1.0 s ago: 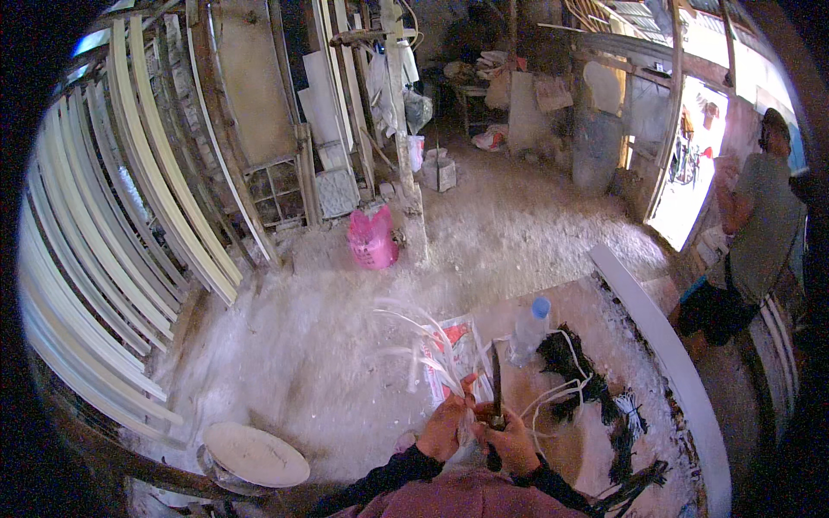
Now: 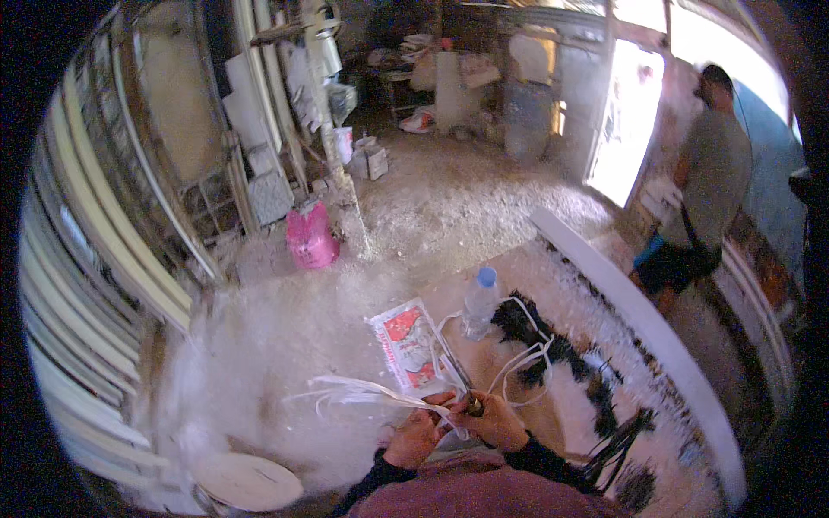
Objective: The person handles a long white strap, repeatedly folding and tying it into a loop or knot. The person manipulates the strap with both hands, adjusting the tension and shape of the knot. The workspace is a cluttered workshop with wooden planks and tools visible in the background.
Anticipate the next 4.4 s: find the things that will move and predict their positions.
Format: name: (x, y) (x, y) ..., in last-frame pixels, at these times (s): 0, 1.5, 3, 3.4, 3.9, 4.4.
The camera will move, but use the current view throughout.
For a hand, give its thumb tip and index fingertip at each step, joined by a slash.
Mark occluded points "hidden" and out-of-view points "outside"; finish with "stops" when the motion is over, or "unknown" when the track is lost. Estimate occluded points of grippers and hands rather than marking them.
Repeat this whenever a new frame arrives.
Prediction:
folded white strap: (389, 396) (444, 390) (453, 410) (340, 409) (412, 391) (500, 372)
knife with black handle: (466, 391) (490, 371) (469, 387) (603, 347) (563, 391) (573, 403)
left hand: (455, 421)/(462, 400) (417, 411)/(421, 410) (442, 427)/(436, 428) (340, 413)/(353, 425) (395, 371)/(411, 363) (499, 382)/(512, 371)
right hand: (453, 417)/(459, 412) (480, 395)/(487, 382) (483, 406)/(497, 394) (604, 366)/(609, 371) (552, 413)/(568, 403) (507, 428)/(513, 418)

